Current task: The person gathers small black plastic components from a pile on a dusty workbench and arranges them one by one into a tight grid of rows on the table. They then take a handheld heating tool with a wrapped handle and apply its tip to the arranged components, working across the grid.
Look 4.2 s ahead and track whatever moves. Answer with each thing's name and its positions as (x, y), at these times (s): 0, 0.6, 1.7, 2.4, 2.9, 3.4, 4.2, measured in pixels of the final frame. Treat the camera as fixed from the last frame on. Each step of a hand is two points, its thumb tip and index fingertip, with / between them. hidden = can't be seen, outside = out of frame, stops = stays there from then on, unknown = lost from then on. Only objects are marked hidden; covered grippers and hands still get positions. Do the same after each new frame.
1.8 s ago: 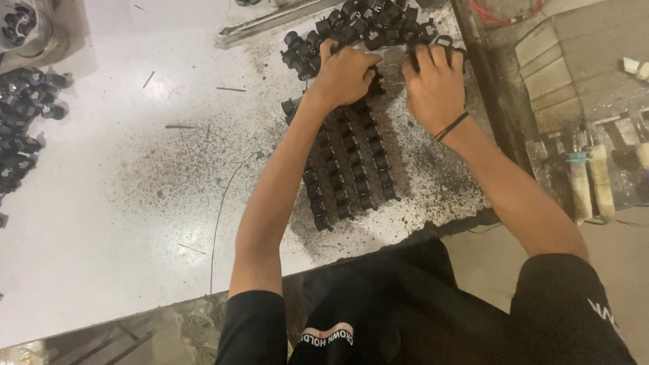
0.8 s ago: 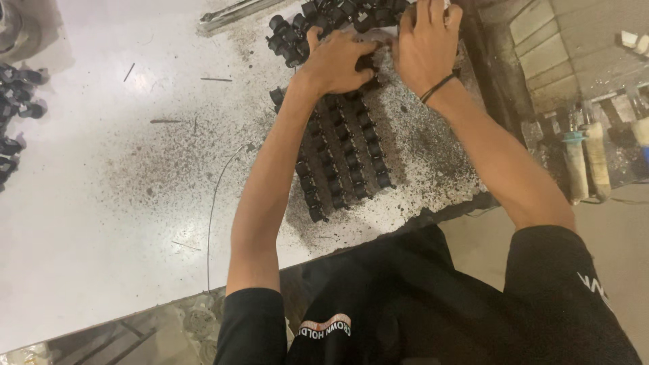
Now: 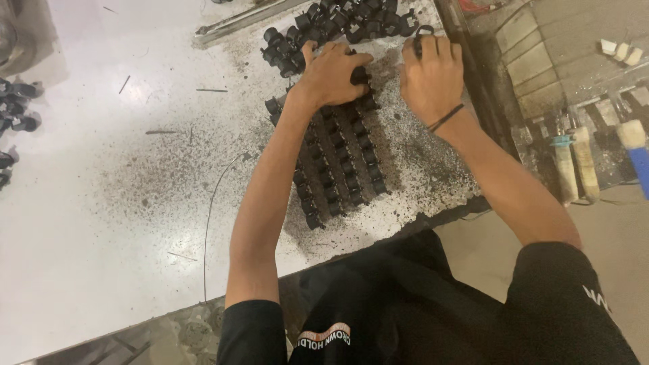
small black plastic component: hidden (392, 119) (379, 121) hidden hidden hidden (377, 116)
small black plastic component: hidden hidden (396, 140) (389, 133) hidden hidden (384, 132)
small black plastic component: hidden hidden hidden (421, 145) (402, 138) hidden hidden
small black plastic component: hidden (445, 86) (445, 86) (445, 86) (445, 86) (425, 149) (403, 164)
left hand: (364, 93)/(368, 58) (371, 107)/(370, 56) (375, 118)/(375, 114) (385, 133)/(383, 127) (383, 130)/(382, 130) (388, 148)/(393, 140) (395, 169)/(399, 160)
right hand: (400, 64)/(407, 55) (397, 124)/(398, 114) (404, 137)/(402, 131) (417, 146)/(417, 133) (413, 128)/(421, 123) (421, 158)/(423, 135) (431, 104)/(435, 93)

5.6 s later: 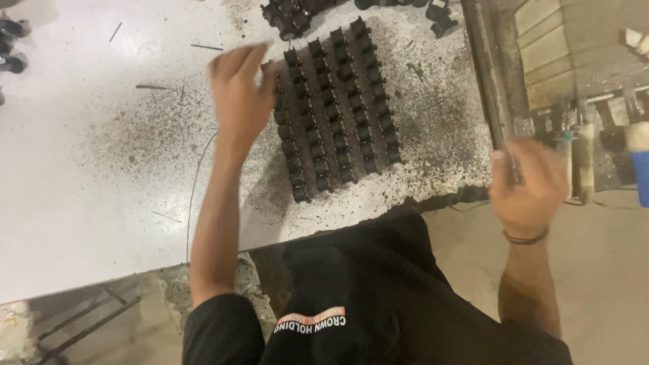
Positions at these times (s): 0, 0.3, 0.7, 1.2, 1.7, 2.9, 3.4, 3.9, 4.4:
soldering iron with wrapped handle and teal collar: (565, 144) (565, 144) (565, 144) (565, 144) (565, 144) (446, 180) (486, 221) (482, 211) (477, 206)
thin solder wire: (193, 191) (193, 212) (196, 221) (199, 220) (231, 244) (332, 230) (308, 198) (309, 205) (306, 206)
left hand: (277, 63)/(271, 46) (216, 150)/(217, 141) (212, 146)/(217, 141) (213, 139)/(217, 137) (230, 159)/(242, 157) (438, 200)/(449, 193) (377, 174)/(385, 158) (383, 176)/(391, 163) (381, 168)/(387, 156)

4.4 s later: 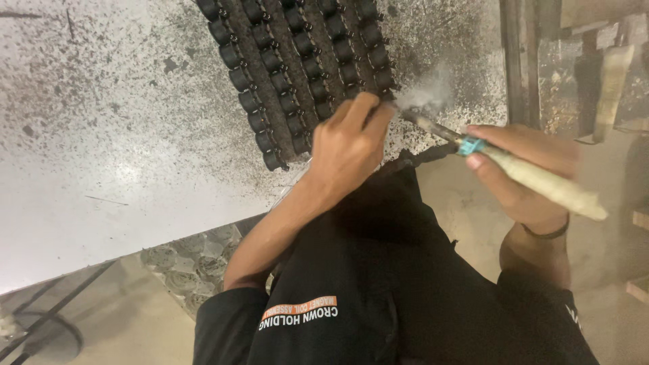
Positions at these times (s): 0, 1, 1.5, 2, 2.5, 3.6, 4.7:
soldering iron with wrapped handle and teal collar: (487, 154) (469, 137) (496, 111) (487, 110) (502, 119) (501, 118) (502, 91)
thin solder wire: (292, 189) (305, 164) hidden hidden hidden hidden (288, 181)
left hand: (377, 117)/(387, 103) (380, 111)/(392, 87) (364, 74)/(386, 48) (368, 86)/(381, 70) (355, 80)/(369, 63) (366, 90)/(380, 64) (361, 59)/(371, 47)
right hand: (478, 149)/(480, 125) (453, 132)/(460, 106) (494, 108)/(490, 86) (467, 98)/(470, 72) (496, 112)/(491, 89) (494, 111)/(492, 86) (488, 76)/(485, 55)

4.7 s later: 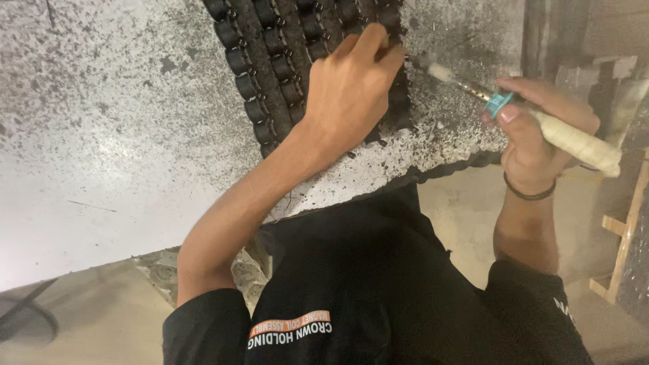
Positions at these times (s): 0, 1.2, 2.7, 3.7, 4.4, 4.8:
soldering iron with wrapped handle and teal collar: (510, 109) (507, 79) (504, 106) (512, 45) (509, 17) (507, 7)
thin solder wire: (292, 195) (299, 179) (282, 186) (286, 157) (300, 144) (280, 126)
left hand: (375, 73)/(388, 62) (373, 41)/(383, 33) (372, 68)/(383, 58) outside (371, 5)/outside outside
right hand: (508, 106)/(505, 82) (506, 72)/(500, 46) (493, 104)/(499, 80) (511, 39)/(505, 19) (496, 13)/outside outside

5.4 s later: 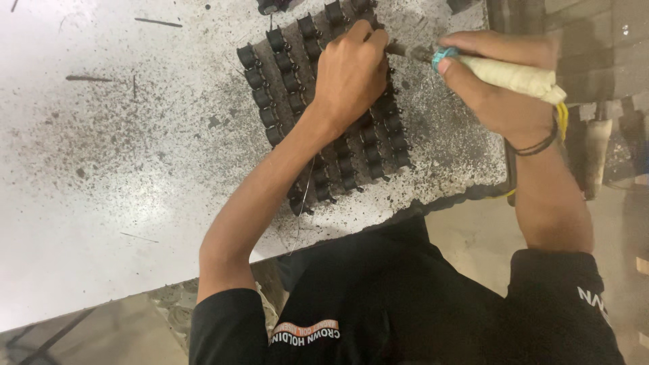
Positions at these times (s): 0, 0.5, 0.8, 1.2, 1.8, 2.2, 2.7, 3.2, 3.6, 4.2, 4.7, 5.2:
soldering iron with wrapped handle and teal collar: (459, 64) (478, 53) (467, 44) (457, 33) (469, 16) (461, 12) (452, 8) (470, 11) (441, 35) (427, 29) (450, 26) (436, 58)
thin solder wire: (312, 165) (294, 150) (301, 146) (307, 146) (291, 125) (302, 130) (307, 130) (298, 129) (277, 152) (287, 162) (285, 155) (287, 183)
left hand: (374, 58)/(376, 51) outside (356, 27)/(363, 27) (361, 34)/(368, 27) outside (354, 4)/(356, 4) (358, 9)/(360, 3) outside (307, 7)/outside (328, 28)/(333, 15) (314, 20)/(319, 10) (333, 53)/(341, 42)
right hand: (448, 61)/(447, 46) (471, 50)/(466, 32) (460, 42)/(457, 23) (444, 33)/(444, 17) (462, 15)/outside (455, 11)/outside (437, 3)/outside (459, 12)/outside (435, 32)/(431, 14) (419, 27)/(414, 12) (433, 26)/(430, 8) (429, 57)/(425, 43)

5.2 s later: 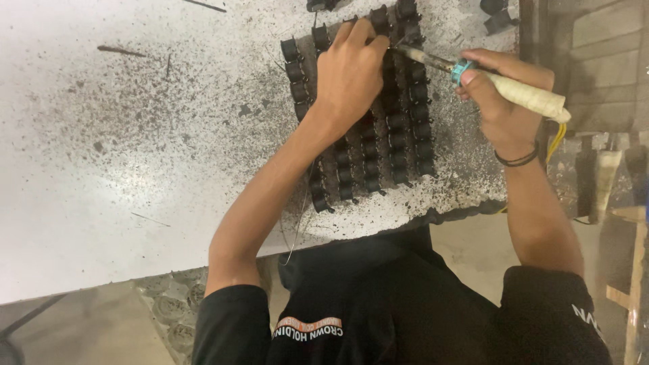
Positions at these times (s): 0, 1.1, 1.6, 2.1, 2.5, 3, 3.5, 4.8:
soldering iron with wrapped handle and teal collar: (474, 76) (478, 101) (473, 89) (479, 126) (472, 122) (506, 126) (479, 146) (473, 169)
thin solder wire: (307, 180) (305, 210) (296, 213) (298, 219) (298, 221) (301, 224) (294, 244) hidden
left hand: (369, 59)/(380, 50) (373, 76)/(382, 69) (376, 73)/(390, 56) (375, 94)/(386, 85) (378, 103)/(388, 93) (370, 90)/(374, 83) (383, 120)/(391, 110) (389, 142)/(394, 135)
right hand: (467, 74)/(465, 60) (470, 95)/(470, 82) (470, 86)/(471, 71) (473, 123)/(473, 106) (463, 115)/(466, 104) (493, 120)/(490, 104) (471, 143)/(472, 128) (466, 166)/(471, 151)

